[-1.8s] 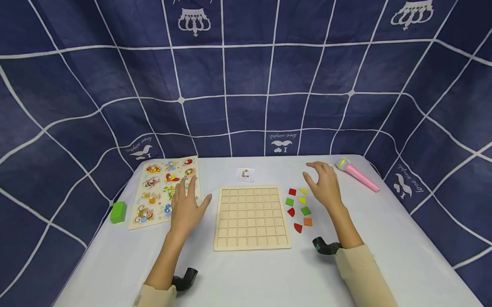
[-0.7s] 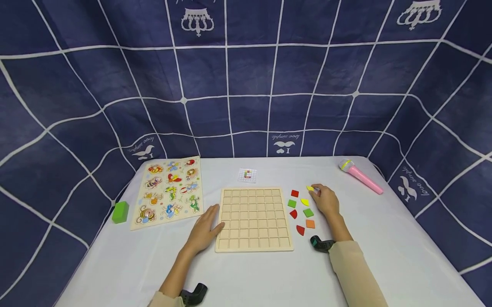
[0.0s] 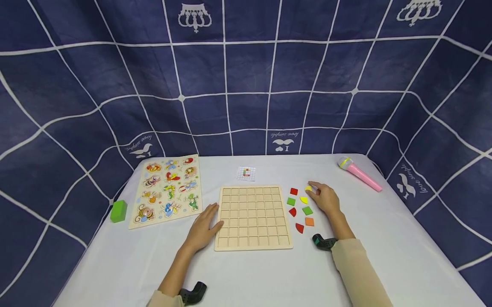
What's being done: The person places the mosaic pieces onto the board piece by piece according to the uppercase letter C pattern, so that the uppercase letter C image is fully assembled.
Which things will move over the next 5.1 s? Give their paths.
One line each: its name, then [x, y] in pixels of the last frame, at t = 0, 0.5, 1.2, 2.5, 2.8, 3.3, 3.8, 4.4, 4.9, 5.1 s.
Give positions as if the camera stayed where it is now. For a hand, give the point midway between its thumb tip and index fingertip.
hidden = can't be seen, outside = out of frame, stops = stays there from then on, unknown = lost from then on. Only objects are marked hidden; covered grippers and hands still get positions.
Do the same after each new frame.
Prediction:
yellow quarter-circle tile: [308, 188] [309, 189] [308, 189] [261, 193] [259, 196] stops
red square tile: [294, 191] [294, 191] [294, 191] [294, 191] [294, 191] [294, 191] [294, 191] [294, 191] [278, 183] [269, 182]
right hand: [308, 189] [312, 193] [307, 191] [257, 195] [255, 198] [260, 196] [290, 188] [295, 193] [278, 185] [269, 184]

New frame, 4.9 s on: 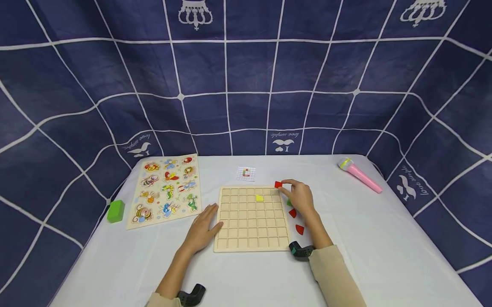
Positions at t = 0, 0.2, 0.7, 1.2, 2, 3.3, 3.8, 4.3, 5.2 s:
red square tile: [278, 184] [269, 183] [252, 192] [251, 198] stops
yellow quarter-circle tile: [305, 201] [305, 201] [305, 201] [305, 201] [305, 201] [303, 194] [302, 195] [302, 195] [252, 190]
right hand: [278, 186] [269, 185] [251, 193] [249, 199] [268, 192] [304, 198] [303, 196] [302, 197] [252, 191]

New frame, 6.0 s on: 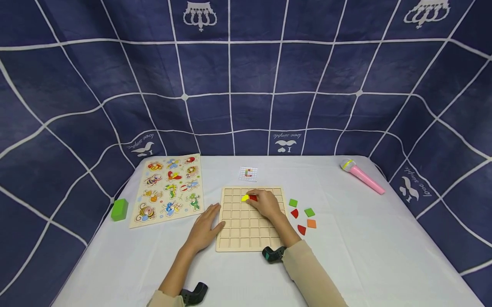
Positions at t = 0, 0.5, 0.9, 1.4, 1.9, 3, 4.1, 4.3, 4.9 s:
green square tile: [293, 203] [293, 203] [293, 203] [293, 203] [295, 200] [254, 196] [245, 206] stops
right hand: [243, 199] [245, 200] [259, 195] [289, 199] [295, 203] [254, 198] [243, 206] [250, 205] [298, 204]

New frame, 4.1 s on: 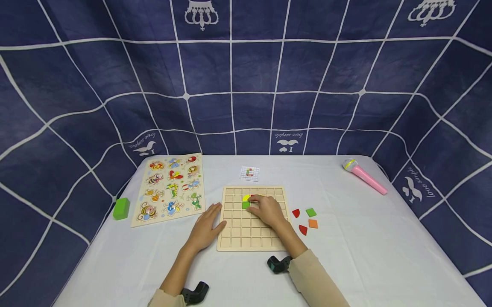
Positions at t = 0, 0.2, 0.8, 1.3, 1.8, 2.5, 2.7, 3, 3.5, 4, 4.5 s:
green square tile: [311, 212] [311, 212] [311, 212] [311, 212] [310, 210] [285, 202] [272, 203] [254, 209] [246, 212] stops
right hand: [245, 206] [251, 205] [300, 205] [312, 214] [311, 213] [286, 205] [272, 207] [253, 212] [244, 215] [247, 214] [275, 209]

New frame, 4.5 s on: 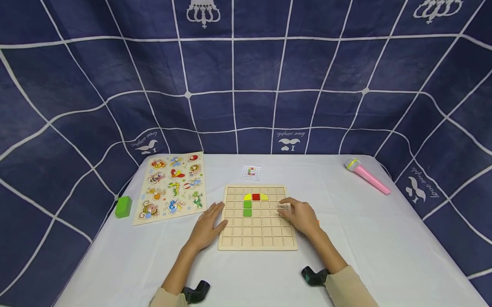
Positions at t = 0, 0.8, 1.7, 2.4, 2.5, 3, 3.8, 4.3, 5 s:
red quarter-circle tile: [298, 211] [299, 207] [297, 209] [297, 210] [298, 210] [297, 208] [252, 218] [248, 221] [248, 221]
right hand: [277, 209] [295, 210] [302, 215] [296, 213] [297, 214] [297, 211] [251, 222] [246, 224] [250, 222]

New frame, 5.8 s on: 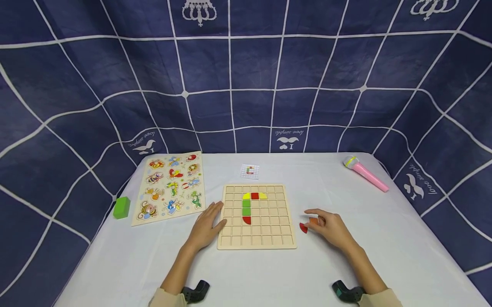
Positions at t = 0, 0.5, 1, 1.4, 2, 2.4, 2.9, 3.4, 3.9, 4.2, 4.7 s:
orange square tile: [314, 221] [313, 221] [302, 214] [275, 217] [256, 220] stops
right hand: [304, 222] [316, 226] [303, 218] [275, 220] [255, 222] [259, 222] [286, 225] [301, 230] [304, 226] [298, 227] [300, 225]

